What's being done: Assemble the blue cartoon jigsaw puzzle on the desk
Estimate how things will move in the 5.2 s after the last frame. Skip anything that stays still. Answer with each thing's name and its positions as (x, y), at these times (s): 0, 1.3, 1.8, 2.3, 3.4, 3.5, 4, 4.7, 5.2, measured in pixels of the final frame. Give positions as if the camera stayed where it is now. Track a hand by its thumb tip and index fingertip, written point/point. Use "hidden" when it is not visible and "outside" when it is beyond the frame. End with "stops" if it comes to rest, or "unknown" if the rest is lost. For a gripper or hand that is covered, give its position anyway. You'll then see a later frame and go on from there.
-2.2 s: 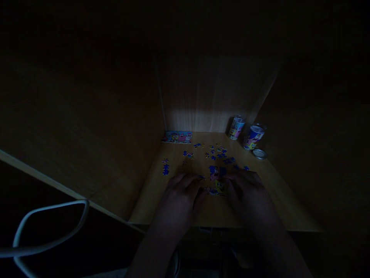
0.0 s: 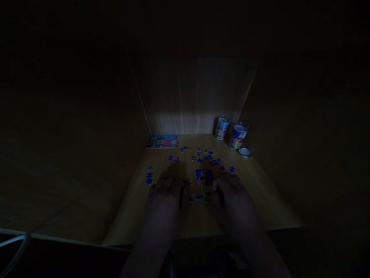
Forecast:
left hand: (184, 188)/(185, 192) (192, 199)/(192, 203) (210, 221)/(207, 234) (208, 228)/(201, 245) (191, 201)/(196, 198) (192, 203)/(198, 199) (192, 205)/(199, 201) (192, 202)/(199, 192) (186, 198)/(182, 209)
right hand: (219, 191)/(214, 194) (218, 192)/(215, 194) (218, 194)/(216, 196) (218, 194)/(216, 196) (224, 186)/(222, 186) (223, 186)/(221, 186) (215, 193)/(209, 193) stops

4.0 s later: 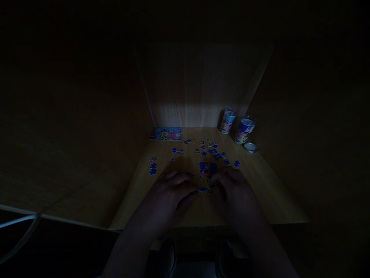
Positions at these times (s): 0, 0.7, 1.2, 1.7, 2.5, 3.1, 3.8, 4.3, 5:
left hand: (195, 196)/(202, 192) (195, 193)/(202, 184) (189, 189)/(185, 199) (187, 190)/(184, 200) stops
right hand: (218, 186)/(212, 185) (217, 185)/(212, 187) (217, 185)/(212, 187) (217, 186)/(212, 187) (217, 186)/(212, 187) (207, 168)/(202, 170) (186, 152)/(183, 153) (189, 155)/(187, 156) (185, 149)/(182, 149)

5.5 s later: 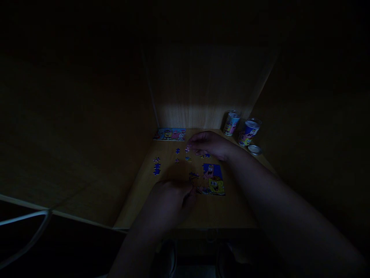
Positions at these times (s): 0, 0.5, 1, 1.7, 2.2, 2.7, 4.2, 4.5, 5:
pink puzzle piece: (187, 149) (185, 149) (194, 163) (201, 176) (202, 176) (196, 168) (201, 176) stops
left hand: (193, 192)/(188, 203) (192, 192)/(188, 202) (194, 187)/(190, 193) (199, 190)/(204, 186) stops
right hand: (187, 148)/(188, 146) (185, 151)/(187, 148) (195, 163)/(191, 160) (202, 180)/(201, 175) (202, 179)/(198, 177) (201, 175)/(195, 169) (199, 182)/(200, 176) stops

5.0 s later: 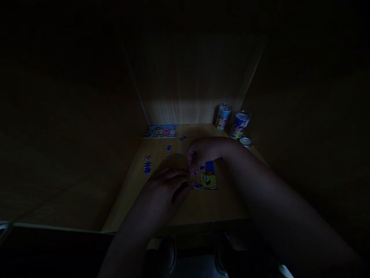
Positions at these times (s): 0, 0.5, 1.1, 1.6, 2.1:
right hand: (190, 178)/(191, 173) (199, 175)/(201, 167) (198, 178)/(200, 168) stops

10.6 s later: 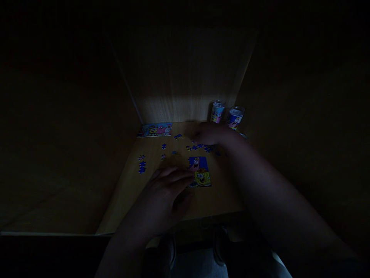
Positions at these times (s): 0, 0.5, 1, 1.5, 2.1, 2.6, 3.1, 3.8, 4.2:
left hand: (190, 192)/(200, 179) (189, 192)/(200, 179) (189, 191)/(202, 176) (188, 188)/(199, 170) (192, 191)/(200, 172) (192, 191)/(200, 179) (193, 194)/(201, 181) (178, 176)/(183, 176) (190, 187)/(201, 177)

